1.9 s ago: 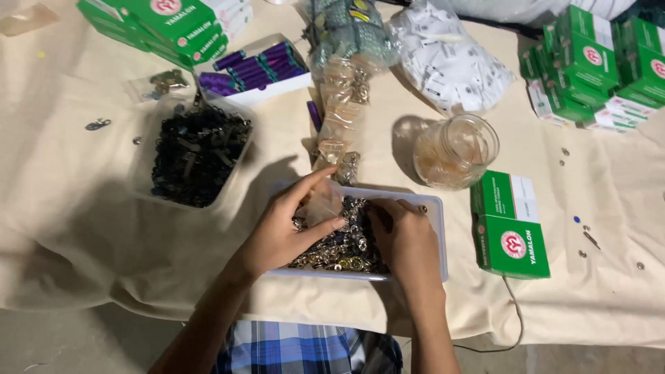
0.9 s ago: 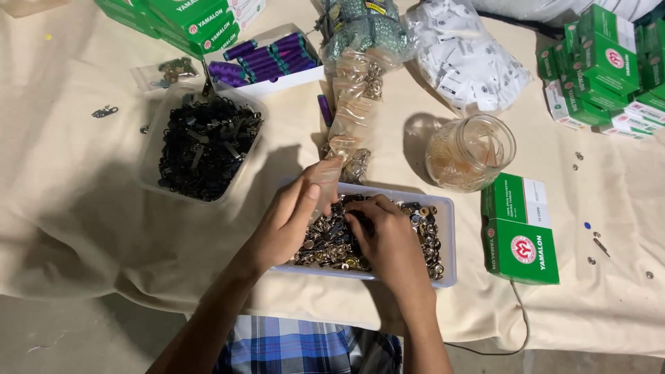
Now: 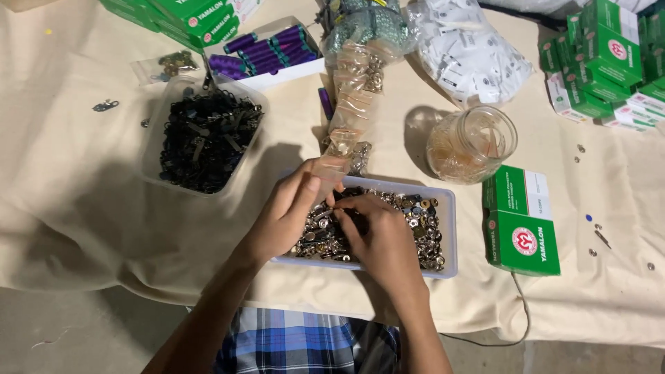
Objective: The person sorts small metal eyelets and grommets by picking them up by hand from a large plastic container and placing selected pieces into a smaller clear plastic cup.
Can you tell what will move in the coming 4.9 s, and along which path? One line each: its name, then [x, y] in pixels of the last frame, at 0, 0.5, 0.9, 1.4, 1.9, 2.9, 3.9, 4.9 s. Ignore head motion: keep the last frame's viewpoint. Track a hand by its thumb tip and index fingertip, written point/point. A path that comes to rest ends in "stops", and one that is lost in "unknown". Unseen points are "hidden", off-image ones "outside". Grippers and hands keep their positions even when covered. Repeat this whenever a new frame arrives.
small clear plastic zip bag: [327, 178] [330, 184] [337, 188] [321, 178] [317, 174] [340, 204] [324, 196] [323, 187]
left hand: [312, 170]/[344, 153] [318, 179]/[348, 167] [340, 188]/[351, 174] [304, 171]/[338, 164] [297, 166]/[333, 164] [356, 230]/[359, 175] [351, 219]/[347, 183] [331, 186]/[338, 176]
right hand: [338, 215]/[333, 206] [391, 211]/[387, 201] [341, 242]/[342, 218] [334, 229]/[328, 219] [347, 226]/[339, 220] [388, 207]/[389, 201] [375, 219]/[382, 204] [364, 224]/[360, 213]

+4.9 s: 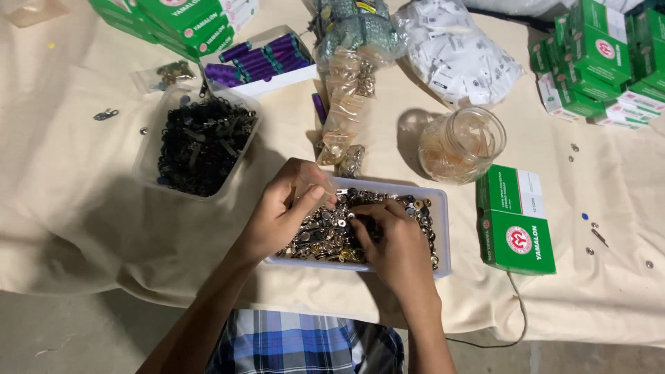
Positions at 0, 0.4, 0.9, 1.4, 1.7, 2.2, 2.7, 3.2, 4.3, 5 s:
small clear plastic zip bag: [314, 187] [284, 177] [285, 175] [289, 176] [292, 177] [299, 174] [306, 184] [330, 203] [298, 177] [299, 180]
left hand: [322, 186]/[328, 176] [265, 173]/[300, 142] [267, 175]/[300, 142] [266, 176]/[305, 147] [271, 178]/[305, 149] [295, 187]/[315, 149] [316, 194]/[327, 156] [342, 220]/[352, 183] [275, 173]/[312, 153] [276, 174]/[313, 152]
right hand: [356, 224]/[353, 213] [308, 224]/[307, 206] [334, 214]/[325, 202] [320, 200]/[323, 190] [332, 218]/[320, 207] [330, 218]/[326, 211] [328, 216]/[322, 209] [365, 209]/[370, 203] [314, 230]/[309, 216] [332, 218]/[327, 210]

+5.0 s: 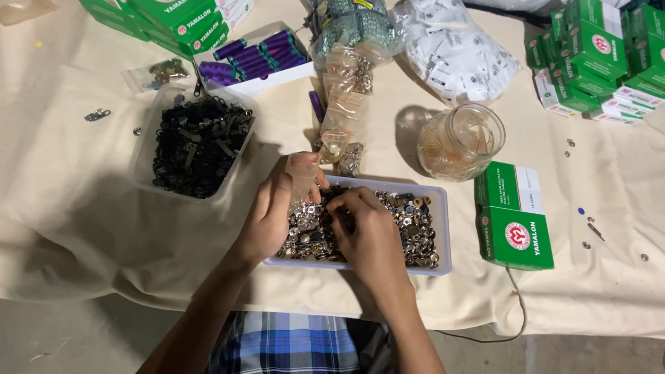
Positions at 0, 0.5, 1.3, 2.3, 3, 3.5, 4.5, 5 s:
small clear plastic zip bag: [301, 180] [306, 179] [304, 178] [325, 201] [330, 190] [336, 205] [338, 217] [337, 198]
left hand: [278, 174]/[315, 152] [290, 173]/[320, 153] [285, 170]/[318, 154] [347, 219]/[344, 185] [334, 195]/[346, 168] [352, 219]/[354, 184] [355, 243]/[359, 190] [347, 203]/[350, 195]
right hand: [335, 218]/[329, 210] [307, 225]/[305, 216] [301, 237]/[298, 225] [367, 214]/[362, 203] [387, 211]/[386, 197] [375, 241]/[373, 236] [379, 220]/[372, 219] [398, 225]/[395, 213]

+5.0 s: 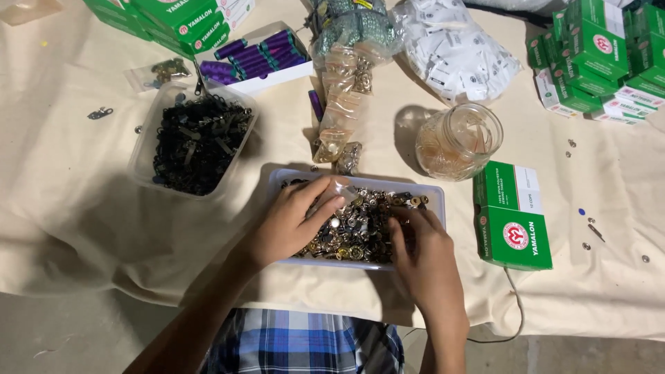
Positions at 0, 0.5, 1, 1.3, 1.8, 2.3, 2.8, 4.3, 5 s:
small clear plastic zip bag: [332, 195] [344, 197] [336, 187] [334, 186] [332, 188] [330, 185] [332, 187] [327, 215] [327, 218]
left hand: [342, 200]/[345, 192] [344, 201]/[352, 196] [335, 193]/[343, 184] [336, 188]/[339, 187] [336, 190]/[342, 190] [332, 188]/[343, 181] [333, 190]/[343, 176] [338, 227]/[352, 212] [345, 227]/[355, 211]
right hand: [394, 221]/[391, 210] [365, 253]/[386, 205] [357, 219]/[381, 204] [359, 218]/[380, 196] [330, 230]/[367, 197] [361, 219]/[366, 193] [382, 222]/[377, 203] [361, 223]/[368, 223] [355, 227]/[354, 224]

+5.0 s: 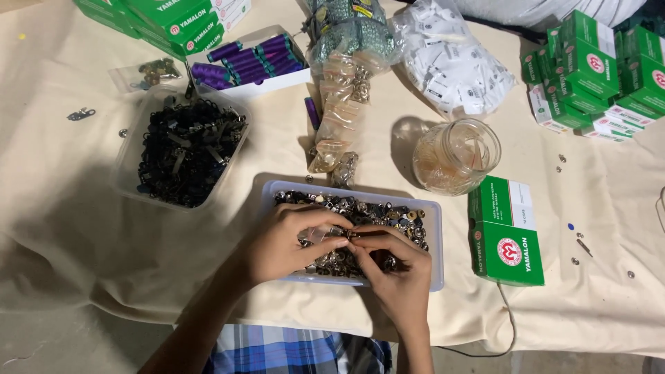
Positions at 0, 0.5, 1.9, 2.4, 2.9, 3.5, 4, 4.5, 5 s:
small clear plastic zip bag: [322, 236] [323, 238] [331, 246] [320, 225] [322, 229] [332, 230] [334, 201] [324, 198] [322, 194]
left hand: [342, 246]/[352, 229] [343, 248]/[348, 235] [342, 255]/[321, 249] [346, 229]/[325, 229] [349, 238]/[336, 232] [338, 243]/[339, 222] [338, 211]/[338, 191] [337, 214]/[328, 197] [339, 207]/[327, 192]
right hand: [352, 246]/[351, 243] [346, 250]/[353, 241] [358, 249]/[358, 242] [351, 259]/[348, 250] [372, 237]/[372, 241] [340, 244]/[338, 232] [322, 264]/[313, 257] [309, 269]/[307, 258] [299, 265]/[300, 259]

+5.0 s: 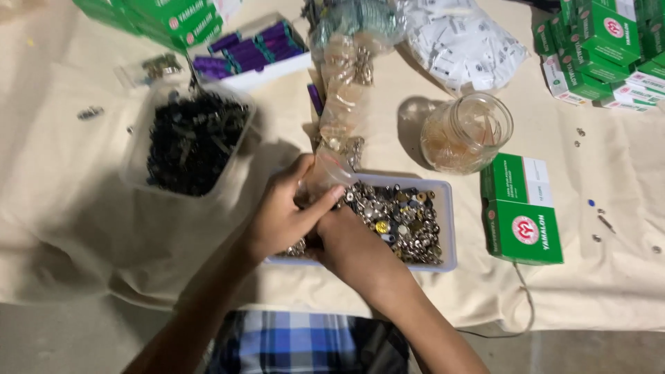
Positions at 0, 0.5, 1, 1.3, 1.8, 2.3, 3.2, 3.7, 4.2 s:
small clear plastic zip bag: [325, 177] [329, 185] [334, 208] [333, 205] [330, 202] [330, 206] [340, 209] stops
left hand: [343, 189]/[331, 175] [343, 207]/[334, 178] [344, 221]/[328, 219] [348, 215]/[331, 223] [345, 213]/[347, 198] [337, 212]/[338, 211] [357, 233]/[365, 181] [360, 234]/[358, 190] [360, 227]/[358, 190]
right hand: [306, 251]/[307, 245] [339, 246]/[333, 235] [353, 216]/[352, 199] [351, 216]/[350, 199] [363, 210]/[364, 198] [360, 214]/[361, 195] [380, 212]/[384, 195] [382, 210]/[372, 194] [384, 209]/[383, 202]

